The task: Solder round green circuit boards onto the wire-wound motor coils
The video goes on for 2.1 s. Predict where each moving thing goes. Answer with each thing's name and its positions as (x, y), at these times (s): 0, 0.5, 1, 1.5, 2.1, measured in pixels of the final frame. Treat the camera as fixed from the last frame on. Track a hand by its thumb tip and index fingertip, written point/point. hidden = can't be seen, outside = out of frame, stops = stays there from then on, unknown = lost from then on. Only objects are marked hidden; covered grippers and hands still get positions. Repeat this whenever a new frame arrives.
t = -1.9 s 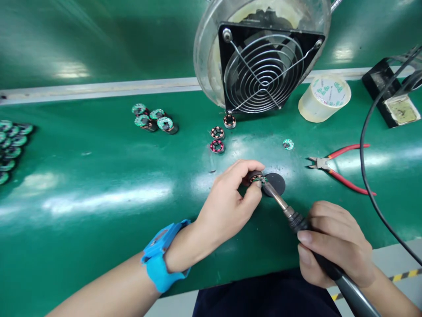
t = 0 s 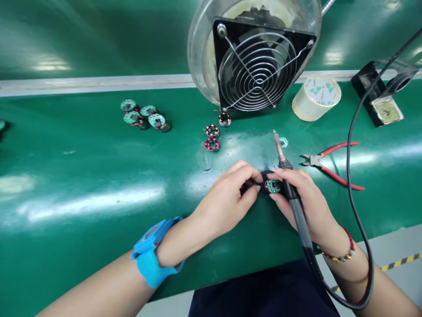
left hand: (254, 186)/(262, 187) (262, 188)/(268, 190) (267, 186)/(271, 188) (256, 179)/(260, 187) (260, 182)/(265, 189)
right hand: (274, 193)/(270, 173) (275, 194)/(274, 170) (278, 194)/(280, 166) (274, 193)/(273, 168) (271, 193)/(268, 169)

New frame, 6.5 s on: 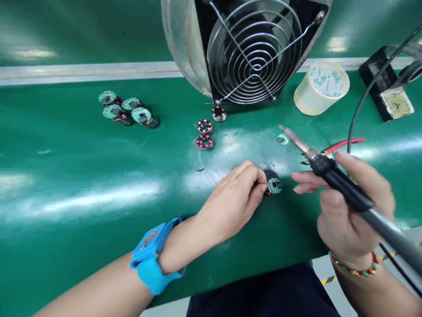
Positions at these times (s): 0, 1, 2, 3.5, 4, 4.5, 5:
black and grey soldering iron: (353, 194) (293, 192) (292, 192) (356, 158) (317, 178) (312, 180) (314, 179)
red-handled cutting pliers: (330, 152) (330, 152) (330, 152) (345, 166) (314, 187) (308, 187) (308, 183)
motor coil with round green circuit board: (273, 186) (273, 187) (272, 189) (262, 181) (265, 192) (265, 193) (264, 187)
left hand: (259, 183)/(262, 191) (263, 186)/(263, 190) (261, 184)/(264, 191) (266, 190)/(271, 174) (266, 198)/(281, 184) (265, 198)/(283, 180) (266, 193)/(279, 171)
right hand: (318, 191)/(334, 158) (275, 196)/(267, 175) (271, 201)/(266, 175) (326, 166)/(333, 149) (310, 177)/(294, 166) (306, 176)/(291, 168) (306, 174)/(295, 163)

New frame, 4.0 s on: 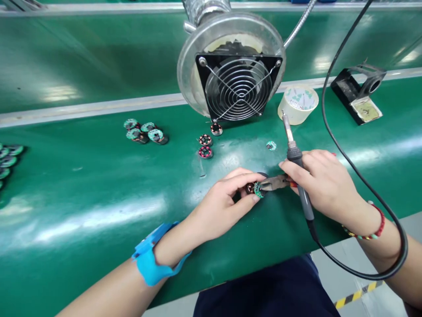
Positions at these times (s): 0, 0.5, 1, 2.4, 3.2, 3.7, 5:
black and grey soldering iron: (299, 174) (295, 177) (296, 175) (289, 181) (305, 172) outside (388, 90)
red-handled cutting pliers: (291, 180) (288, 181) (289, 178) (284, 182) (294, 170) (298, 171) (294, 185)
motor coil with round green circuit board: (256, 189) (256, 190) (255, 186) (253, 191) (248, 185) (249, 182) (251, 190)
left hand: (256, 195)/(268, 182) (255, 195)/(270, 178) (256, 190)/(267, 172) (255, 194)/(270, 182) (250, 186)/(251, 181) (252, 184)/(253, 177) (257, 196)/(256, 182)
right hand: (293, 175)/(279, 166) (290, 174)/(277, 168) (290, 172)/(280, 164) (287, 175)/(276, 171) (285, 178)/(286, 160) outside (294, 182)/(285, 169)

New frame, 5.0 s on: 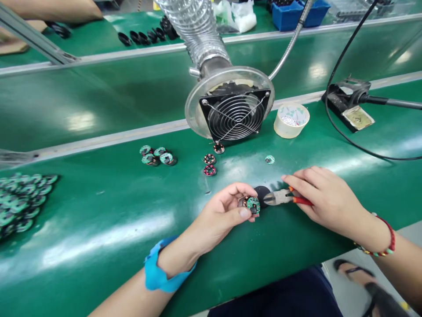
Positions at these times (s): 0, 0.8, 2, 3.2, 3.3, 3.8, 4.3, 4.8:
red-handled cutting pliers: (293, 196) (284, 192) (286, 193) (283, 195) (284, 195) (283, 197) (285, 198) (296, 216)
left hand: (256, 211)/(257, 197) (256, 209)/(255, 194) (259, 210)/(257, 196) (260, 211)/(254, 197) (259, 211)/(254, 197) (257, 212)/(253, 199) (258, 211)/(254, 197) (253, 201)/(254, 193)
right hand: (293, 193)/(284, 181) (289, 188)/(279, 175) (291, 191)/(280, 176) (288, 193)/(277, 176) (288, 193)/(276, 177) (285, 195)/(277, 181) (287, 193)/(284, 186) (297, 213)/(283, 203)

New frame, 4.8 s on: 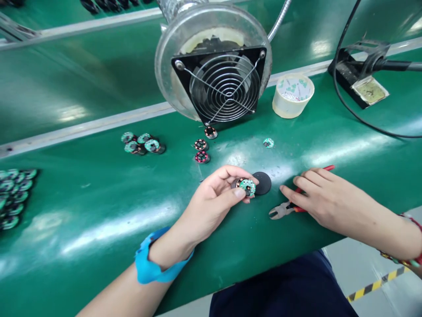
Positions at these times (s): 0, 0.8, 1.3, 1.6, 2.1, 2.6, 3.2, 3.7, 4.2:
red-handled cutting pliers: (298, 203) (333, 168) (303, 174) (269, 185) (279, 150) (287, 153) (284, 157) (280, 159) (281, 160)
motor coil with round green circuit board: (245, 187) (240, 183) (247, 189) (243, 205) (254, 187) (258, 183) (259, 184) (254, 183) (257, 181)
left hand: (250, 188)/(251, 179) (250, 183)/(258, 173) (255, 189)/(258, 193) (245, 183)/(255, 194) (261, 207)/(251, 180) (254, 187)/(256, 180) (256, 187)/(258, 178) (252, 183)/(260, 171) (257, 187)/(261, 168)
right hand: (299, 199)/(284, 189) (321, 179)/(316, 159) (294, 190)/(292, 177) (256, 211)/(253, 189) (259, 185)/(264, 166) (267, 181)/(269, 162) (265, 185)/(264, 163) (259, 185)/(262, 165) (261, 180)/(262, 164)

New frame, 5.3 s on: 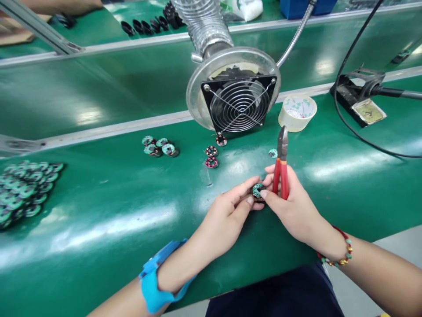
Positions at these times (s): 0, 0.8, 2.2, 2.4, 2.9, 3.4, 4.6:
red-handled cutting pliers: (282, 166) (254, 192) (284, 193) stops
motor coil with round green circuit board: (258, 191) (258, 195) (247, 191) stops
left hand: (256, 196)/(260, 176) (253, 196)/(253, 203) (248, 187)/(245, 191) (247, 187)/(245, 191) (247, 189)/(246, 190) (247, 191)/(245, 192) (248, 186)/(245, 190)
right hand: (261, 192)/(266, 172) (259, 204)/(252, 186) (297, 194)/(281, 180) (300, 193)/(282, 180) (301, 195)/(280, 182) (302, 195)/(281, 182) (299, 191)/(282, 179)

